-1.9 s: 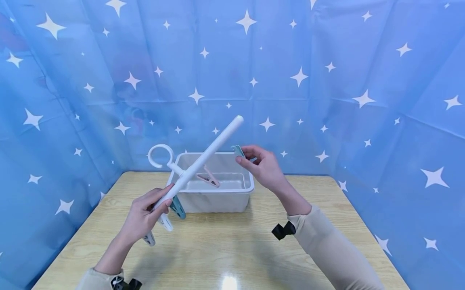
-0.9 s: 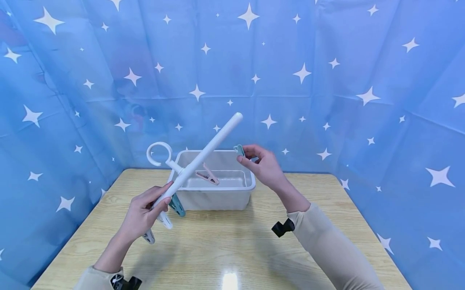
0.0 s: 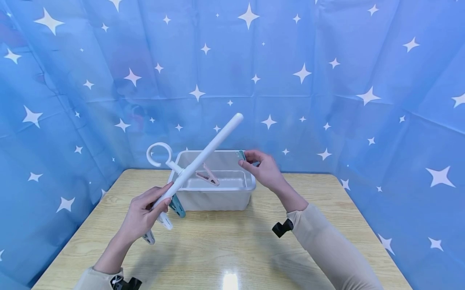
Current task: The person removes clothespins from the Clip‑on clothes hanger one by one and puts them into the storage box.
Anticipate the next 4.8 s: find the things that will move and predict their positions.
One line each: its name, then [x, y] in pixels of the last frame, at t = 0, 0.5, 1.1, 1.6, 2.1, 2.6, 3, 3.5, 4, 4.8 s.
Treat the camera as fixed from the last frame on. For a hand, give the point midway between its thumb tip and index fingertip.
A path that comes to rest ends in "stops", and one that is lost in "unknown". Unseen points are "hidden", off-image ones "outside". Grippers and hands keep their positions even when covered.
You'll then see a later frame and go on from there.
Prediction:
teal clothespin: [243, 156] [243, 158] [241, 160] [240, 160] [242, 161] [237, 174] [232, 184] stops

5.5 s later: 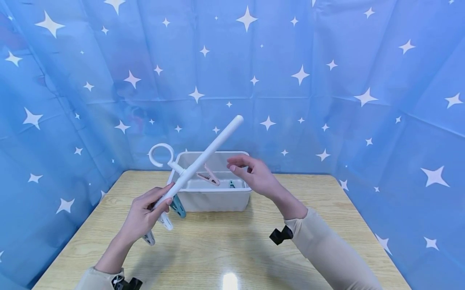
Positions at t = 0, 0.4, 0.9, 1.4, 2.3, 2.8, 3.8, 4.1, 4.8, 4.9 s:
white clip-on clothes hanger: [191, 171] [192, 170] [193, 170] [193, 171] [195, 171] [198, 171] [201, 171] stops
pink clothespin: [211, 178] [212, 178] [213, 178] [214, 179] [216, 179] [218, 179] [221, 179] stops
left hand: [177, 194] [177, 194] [179, 194] [179, 194] [181, 194] [184, 193] [186, 193] stops
right hand: [234, 165] [232, 166] [231, 168] [228, 169] [226, 171] [225, 172] [224, 173] [224, 175] stops

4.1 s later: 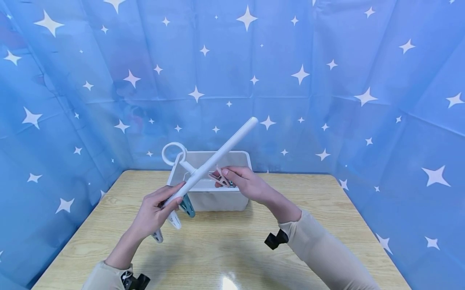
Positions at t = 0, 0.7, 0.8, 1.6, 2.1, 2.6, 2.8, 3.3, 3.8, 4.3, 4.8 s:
pink clothespin: [222, 180] [223, 182] [223, 182] [223, 184] [225, 179] [224, 180] [224, 180] [224, 176] [223, 169] [224, 166] [227, 165]

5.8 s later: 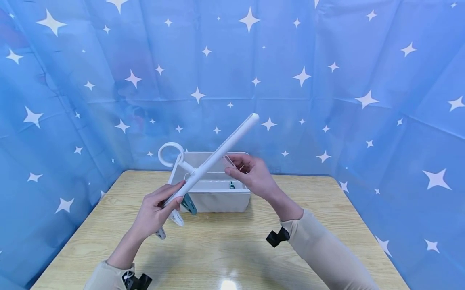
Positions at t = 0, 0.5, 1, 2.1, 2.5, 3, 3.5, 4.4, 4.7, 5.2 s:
pink clothespin: [230, 163] [233, 162] [234, 160] [236, 161] [238, 161] [240, 162] [240, 162] [240, 163] [240, 165] [230, 175]
right hand: [231, 165] [234, 163] [236, 162] [239, 161] [240, 161] stops

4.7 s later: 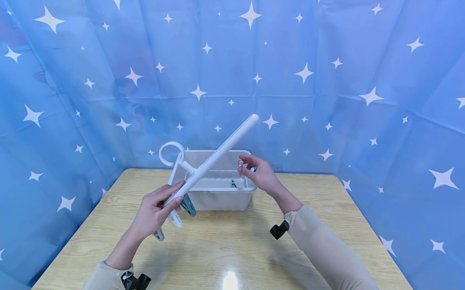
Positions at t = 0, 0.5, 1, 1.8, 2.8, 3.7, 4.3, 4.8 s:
pink clothespin: [241, 164] [231, 174] [219, 185] stops
left hand: [187, 192] [187, 192] [185, 190] [182, 187] [182, 183] [184, 183] [184, 185] [186, 188]

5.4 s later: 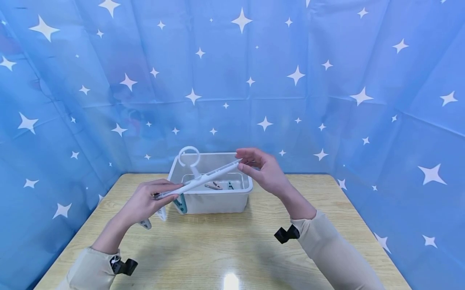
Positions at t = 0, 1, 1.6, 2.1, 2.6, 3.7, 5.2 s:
white clip-on clothes hanger: [205, 179] [209, 182] [210, 185] [209, 189] [208, 189] [216, 182] [218, 157]
left hand: [185, 193] [192, 191] [194, 193] [192, 196] [190, 194] [184, 184] [161, 168]
right hand: [242, 161] [245, 163] [242, 176] [242, 186] [241, 187] [248, 184] [256, 173]

